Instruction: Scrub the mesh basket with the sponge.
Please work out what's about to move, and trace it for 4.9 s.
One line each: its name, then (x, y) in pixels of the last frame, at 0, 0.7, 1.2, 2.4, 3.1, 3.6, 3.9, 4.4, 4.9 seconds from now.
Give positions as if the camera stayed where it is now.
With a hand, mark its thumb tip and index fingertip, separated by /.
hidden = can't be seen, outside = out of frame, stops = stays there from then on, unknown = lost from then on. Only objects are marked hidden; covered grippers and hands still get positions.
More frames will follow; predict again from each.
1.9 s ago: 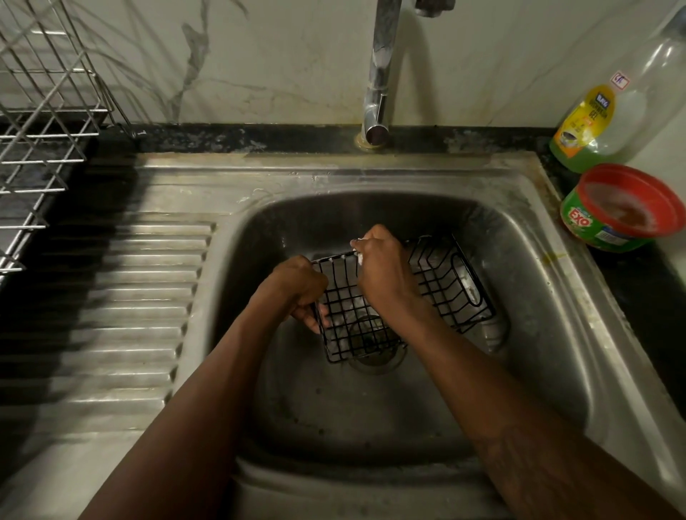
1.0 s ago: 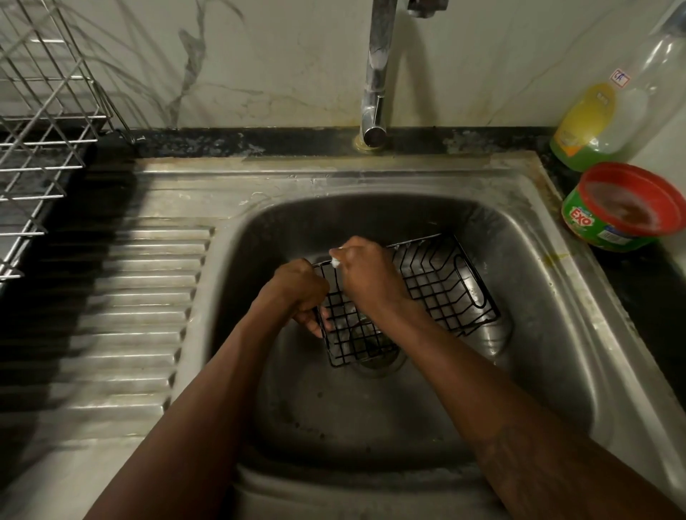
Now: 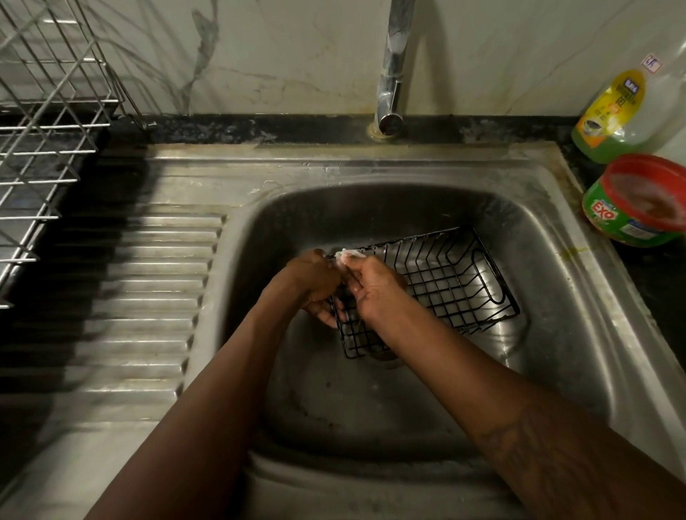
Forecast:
black wire mesh basket: (424, 293) (424, 295) (421, 296) (414, 301) (412, 303) (409, 303) (416, 304) (411, 303) (408, 304)
small soapy green sponge: (346, 256) (371, 266) (376, 263) (389, 271) (400, 252) (419, 246) (418, 258) (377, 243) (414, 230)
left hand: (341, 277)/(344, 286) (338, 281)/(338, 276) (329, 289)/(329, 289) (340, 273)/(350, 266) (341, 273)/(352, 261) (343, 276)/(354, 263) (345, 277)/(357, 264) (338, 279)/(355, 269) (341, 276)/(348, 269)
right hand: (340, 264)/(341, 259) (370, 266)/(373, 265) (383, 265)/(381, 264) (390, 266)/(393, 268) (402, 252)/(404, 255) (419, 250)/(423, 240) (420, 259)/(423, 250) (370, 254)/(371, 238) (416, 234)/(415, 223)

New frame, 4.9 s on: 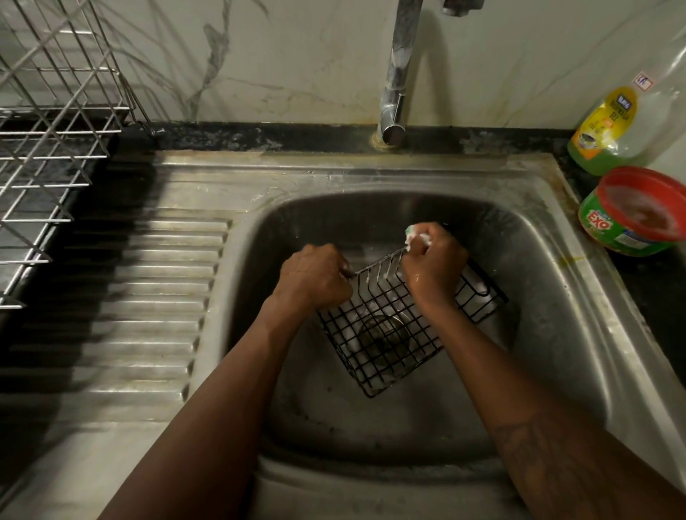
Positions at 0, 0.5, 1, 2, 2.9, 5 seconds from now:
black wire mesh basket: (409, 309) (407, 315) (378, 348) (378, 348) (399, 343) (413, 333)
small soapy green sponge: (415, 237) (404, 258) (373, 280) (370, 245) (364, 246) (404, 237)
left hand: (343, 281)/(350, 274) (364, 279)/(364, 283) (358, 281)/(358, 271) (348, 289)/(352, 284) (351, 290)/(345, 254) (345, 275)/(340, 282)
right hand: (417, 240)/(416, 230) (399, 267)/(402, 253) (372, 282)/(377, 277) (374, 250)/(378, 242) (370, 248)/(365, 248) (404, 249)/(407, 236)

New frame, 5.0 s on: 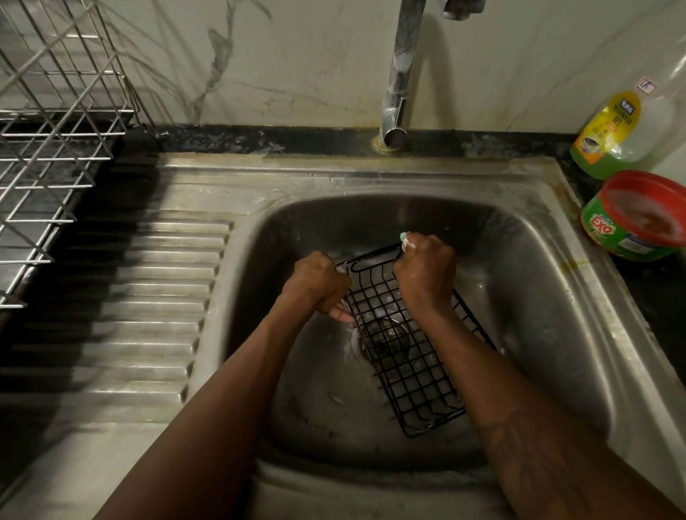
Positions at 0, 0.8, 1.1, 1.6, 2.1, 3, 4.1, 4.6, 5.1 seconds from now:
black wire mesh basket: (414, 337) (426, 322) (428, 322) (427, 327) (427, 328) (427, 328) (438, 333) (436, 330) (421, 326)
small soapy green sponge: (405, 240) (342, 262) (367, 255) (378, 261) (365, 260) (372, 271) (394, 254) (387, 265) (369, 258)
left hand: (346, 277)/(341, 284) (357, 283)/(342, 275) (346, 295)/(340, 271) (356, 302)/(342, 268) (345, 290)/(343, 265) (341, 289)/(341, 269) (347, 286)/(352, 273) (347, 288)/(349, 277) (345, 275)/(337, 283)
right hand: (406, 252)/(408, 239) (346, 267)/(339, 261) (367, 257)/(372, 247) (385, 263)/(377, 263) (367, 271)/(363, 259) (375, 274)/(380, 270) (394, 255)/(400, 251) (391, 266)/(393, 262) (379, 265)/(372, 267)

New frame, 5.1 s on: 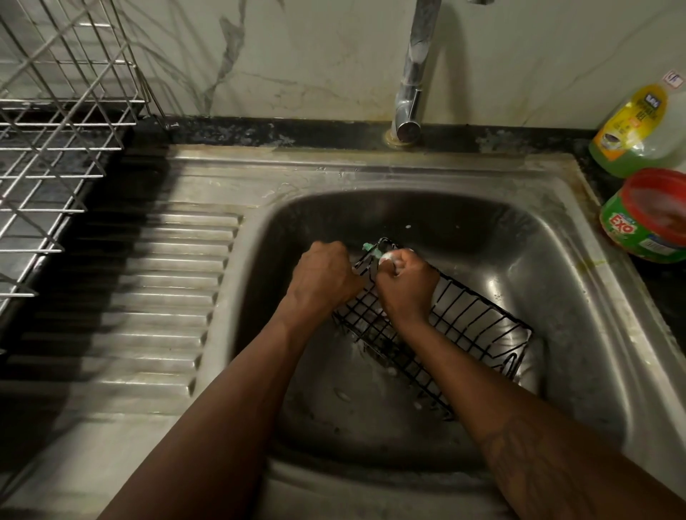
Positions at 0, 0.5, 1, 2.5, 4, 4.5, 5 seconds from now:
black wire mesh basket: (431, 325) (431, 323) (430, 322) hidden (425, 292) (429, 295) (429, 299)
small soapy green sponge: (378, 254) (381, 266) (374, 257) (356, 289) (421, 272) (393, 278) (363, 284)
right hand: (388, 261)/(381, 264) (397, 251)/(388, 263) (374, 247)/(378, 240) (361, 290)/(356, 292) (423, 281)/(422, 273) unknown

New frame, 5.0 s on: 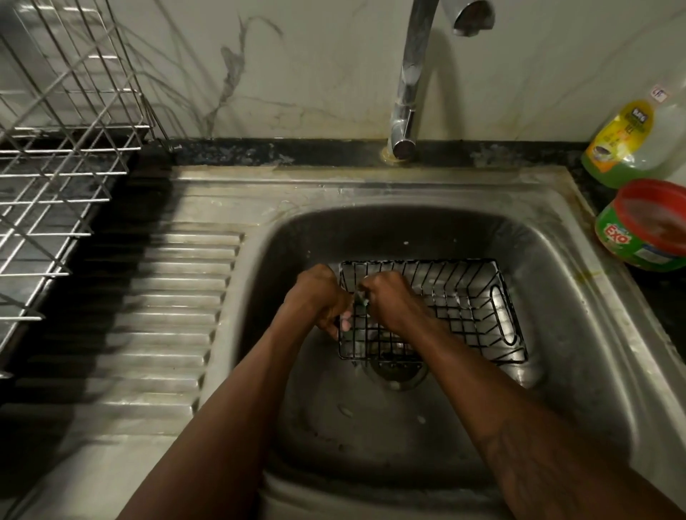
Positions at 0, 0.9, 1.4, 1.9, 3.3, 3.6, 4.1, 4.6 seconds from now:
black wire mesh basket: (429, 312) (417, 310) (412, 311) (409, 312) (404, 307) stops
small soapy green sponge: (363, 298) (359, 338) (364, 327) (374, 330) (391, 297) (390, 317) (401, 309) (401, 298)
left hand: (343, 306)/(341, 306) (329, 302)/(327, 300) (326, 300)/(327, 302) (325, 295)/(322, 299) (324, 292)/(322, 297) (325, 293)/(320, 293) (328, 290)/(324, 293) (327, 297)/(326, 301)
right hand: (369, 298)/(359, 303) (365, 327)/(355, 328) (369, 326)/(360, 324) (378, 328)/(369, 322) (397, 303)/(392, 305) (389, 323)/(386, 312) (404, 317)/(396, 310) (404, 300)/(401, 298)

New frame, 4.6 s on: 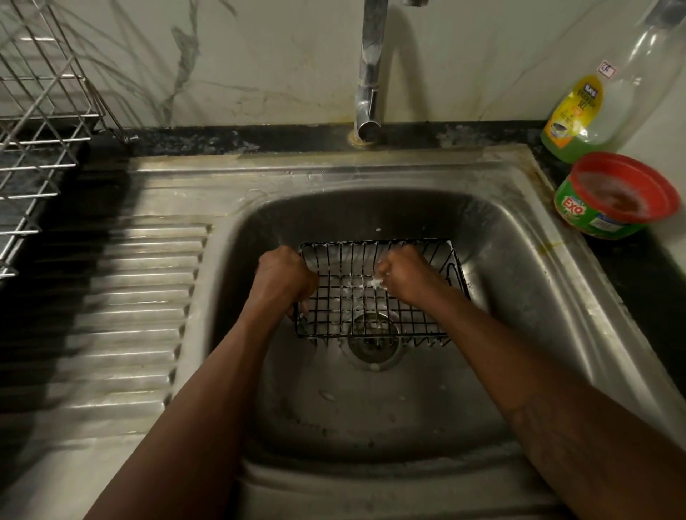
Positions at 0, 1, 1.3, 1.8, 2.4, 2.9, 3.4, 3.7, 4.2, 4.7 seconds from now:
black wire mesh basket: (381, 291) (378, 290) (377, 290) (373, 286) (368, 283) (366, 284) (365, 281) (368, 285) (371, 286) (389, 286)
small soapy green sponge: (377, 282) (393, 305) (388, 279) (392, 279) (397, 281) (395, 268) (399, 284) (387, 292) (366, 308) (345, 323)
right hand: (380, 284)/(377, 282) (396, 309)/(390, 296) (398, 283)/(398, 286) (399, 279)/(394, 272) (400, 288)/(392, 284) (408, 273)/(393, 270) (414, 288)/(409, 284) (412, 266)/(408, 268) (412, 311)/(411, 305) (343, 326)/(340, 322)

